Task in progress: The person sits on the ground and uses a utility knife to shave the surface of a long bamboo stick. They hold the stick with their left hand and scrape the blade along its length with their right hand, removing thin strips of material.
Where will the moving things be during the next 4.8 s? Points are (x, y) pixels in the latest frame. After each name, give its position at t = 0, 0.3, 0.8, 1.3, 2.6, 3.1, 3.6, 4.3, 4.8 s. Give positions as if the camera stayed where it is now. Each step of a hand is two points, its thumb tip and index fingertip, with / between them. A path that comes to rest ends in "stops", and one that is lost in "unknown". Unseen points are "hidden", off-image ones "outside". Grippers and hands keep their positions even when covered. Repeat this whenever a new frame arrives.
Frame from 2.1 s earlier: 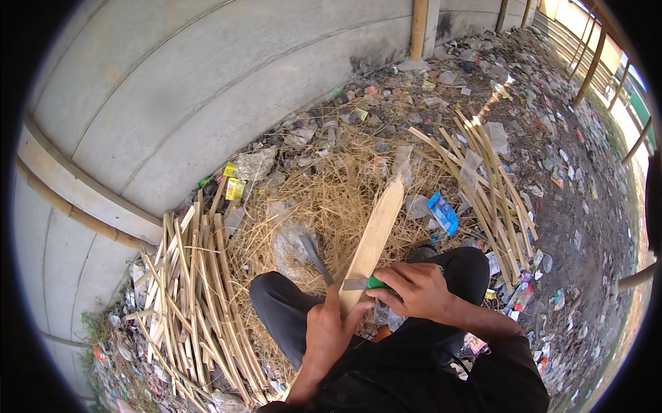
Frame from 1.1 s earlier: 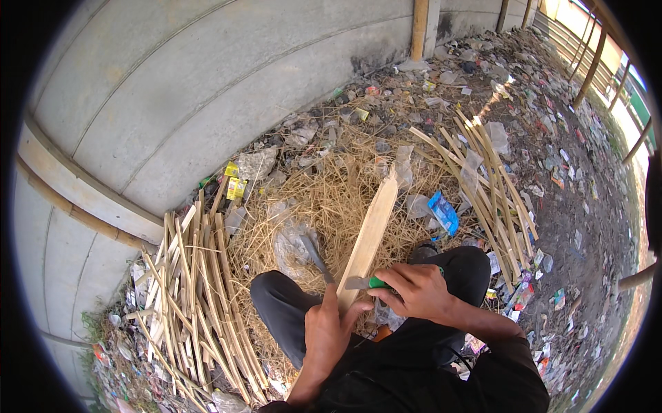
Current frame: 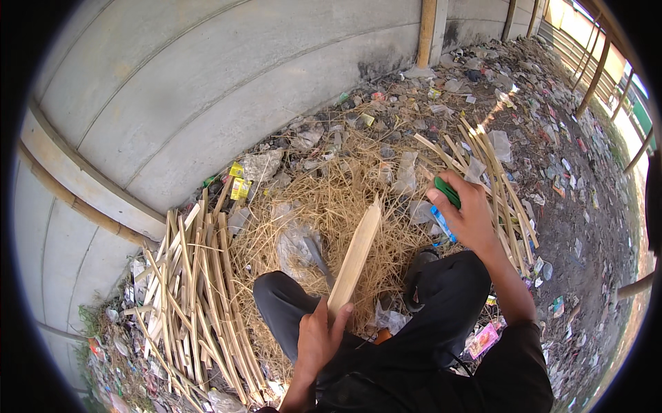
long flat bamboo strip: (342, 289) (346, 280) (362, 266) (362, 253) (381, 183) (379, 184) (383, 183) (376, 201) (360, 213)
green utility knife: (444, 188) (399, 202) (441, 170) (478, 153) (375, 276) (386, 252) (387, 253) (396, 237) (402, 246)
left hand: (349, 307)/(333, 309) (353, 294)/(339, 295) (275, 327)/(249, 291) (288, 351)/(269, 329) (382, 292)/(350, 274) (370, 285)/(346, 280) (360, 285)/(344, 286) (350, 304)/(334, 309) (346, 314)/(326, 318)
right hand: (427, 194)/(437, 184) (379, 208)/(378, 206) (416, 164)/(417, 180) (472, 125)/(457, 133) (370, 289)/(372, 266) (379, 264)/(387, 245) (382, 261)/(391, 242) (393, 237)/(402, 221) (395, 256)/(403, 239)

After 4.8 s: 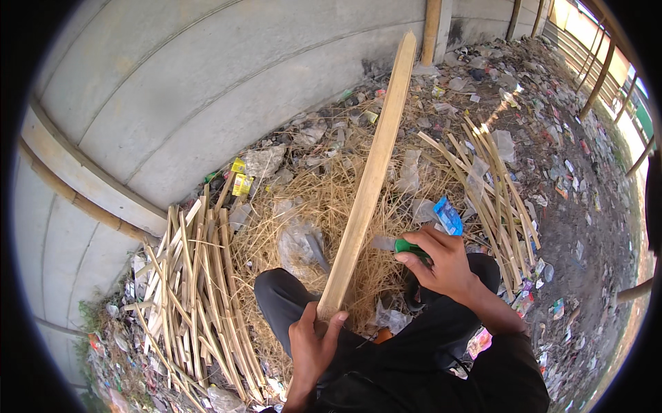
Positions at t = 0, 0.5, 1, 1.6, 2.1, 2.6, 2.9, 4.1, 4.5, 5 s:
long flat bamboo strip: (362, 212) (383, 187) (385, 188) (388, 204) (386, 188) (385, 190) (379, 203) (334, 213) (356, 213) (384, 194)
green utility knife: (404, 246) (371, 286) (373, 287) (429, 223) (377, 289) (385, 272) (400, 247) (423, 223) (418, 217) (395, 249)
left hand: (347, 314)/(327, 318) (366, 300)/(345, 295) (371, 300)/(349, 290) (361, 310)/(344, 311) (374, 306)/(356, 293) (371, 303)/(352, 291) (364, 313)/(347, 304) (326, 309)/(319, 315) (336, 305)/(331, 309) (347, 292)/(349, 295)
right hand: (397, 256)/(405, 239) (368, 298)/(371, 278) (370, 298)/(372, 277) (413, 234)/(422, 220) (372, 300)/(375, 278) (380, 276)/(388, 259) (391, 257)/(401, 242) (425, 233)/(421, 215) (417, 224)/(418, 207) (388, 260)/(396, 240)

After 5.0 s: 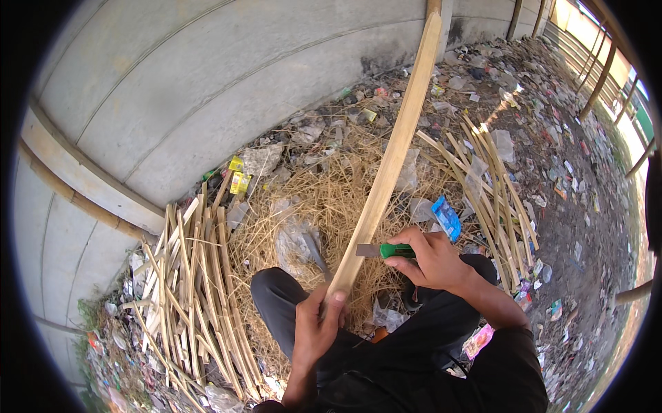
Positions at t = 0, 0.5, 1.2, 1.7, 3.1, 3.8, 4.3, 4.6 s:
long flat bamboo strip: (381, 194) (379, 193) (379, 192) (382, 196) (381, 189) (391, 187) (387, 197) (376, 211)
green utility knife: (391, 250) (366, 272) (365, 269) (378, 249) (367, 268) (373, 262) (425, 190) (425, 210)
left hand: (343, 292)/(345, 296) (356, 286)/(353, 286) (350, 280)/(354, 287) (348, 287)/(351, 294) (353, 286)/(352, 286) (348, 285)/(350, 293) (345, 299)/(348, 303) (339, 305)/(343, 302)
right hand: (384, 261)/(392, 241) (366, 285)/(372, 266) (364, 283)/(368, 263) (375, 261)/(383, 245) (368, 280)/(375, 264) (370, 273)/(377, 254) (424, 194)/(434, 185) (420, 219)/(431, 208)

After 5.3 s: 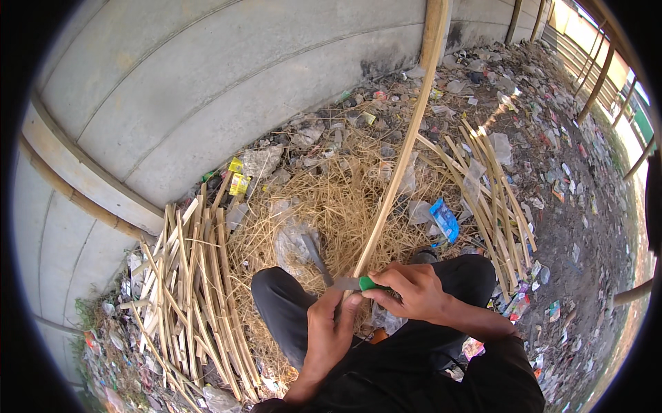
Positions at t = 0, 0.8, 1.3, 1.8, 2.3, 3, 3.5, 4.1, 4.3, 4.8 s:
long flat bamboo strip: (390, 196) (406, 219) (387, 211) (392, 202) (391, 201) (402, 218) (403, 219) (382, 233) (385, 226) (395, 237)
green utility knife: (367, 283) (438, 198) (400, 251) (372, 286) (373, 284) (423, 228) (430, 215) (450, 181) (422, 212) (434, 212)
left hand: (356, 293)/(355, 294) (349, 319)/(349, 303) (339, 311)/(343, 296) (356, 302)/(350, 285) (357, 300)/(351, 285) (355, 311)/(349, 291) (348, 313)/(346, 300) (327, 323)/(340, 338) (324, 316)/(343, 337) (326, 328)/(354, 317)
right hand: (366, 294)/(376, 277) (433, 202)/(444, 197) (394, 262)/(407, 246) (368, 299)/(379, 281) (368, 296)/(377, 278) (415, 238)/(428, 225) (419, 229)/(432, 217) (449, 186)/(453, 177) (411, 217)/(408, 205) (410, 219)/(410, 234)

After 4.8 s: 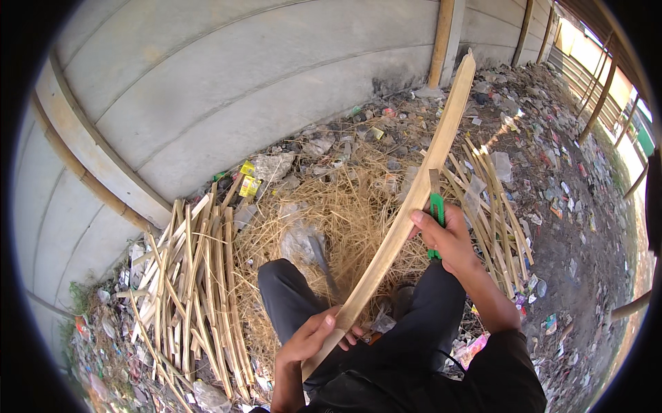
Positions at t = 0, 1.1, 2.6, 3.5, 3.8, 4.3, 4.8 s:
long flat bamboo strip: (400, 229) (407, 213) (399, 219) (402, 236) (399, 234) stops
green utility knife: (435, 206) (382, 282) (378, 283) (440, 218) (433, 221) (415, 232) (418, 239)
left hand: (332, 313)/(357, 309) (379, 289)/(378, 302) (378, 293)/(365, 287) (364, 310)/(343, 314) (357, 308)/(343, 310) (353, 314)/(339, 309) (354, 315)/(340, 308)
right hand: (414, 212)/(414, 226) (381, 292)/(389, 277) (377, 293)/(385, 279) (428, 224)/(440, 221) (426, 225)/(436, 218) (411, 239)/(408, 223) (396, 244)/(403, 221)

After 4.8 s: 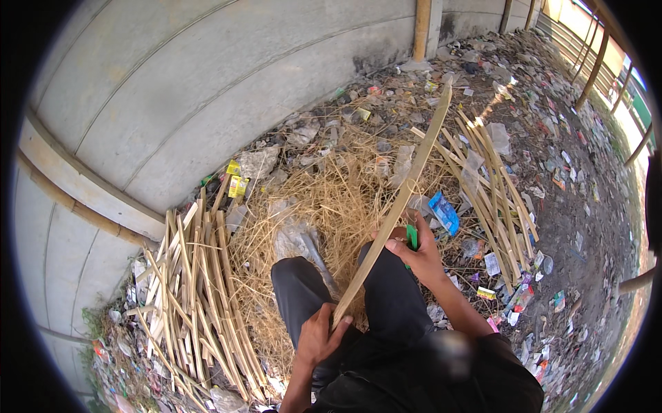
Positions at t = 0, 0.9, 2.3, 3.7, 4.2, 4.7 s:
long flat bamboo strip: (386, 231) (392, 225) (386, 259) (382, 232) (380, 231) (385, 249)
green utility knife: (412, 234) (403, 263) (459, 184) (390, 269) (376, 277) (437, 209)
left hand: (350, 318)/(336, 311) (371, 278)/(368, 279) (357, 303)/(360, 316) (356, 284)/(365, 298) (363, 285)/(357, 282) (361, 303)/(353, 308)
right hand: (387, 243)/(394, 215) (395, 273)/(402, 251) (453, 186)/(457, 181) (381, 280)/(388, 264) (370, 287)/(378, 270) (427, 218)/(435, 208)

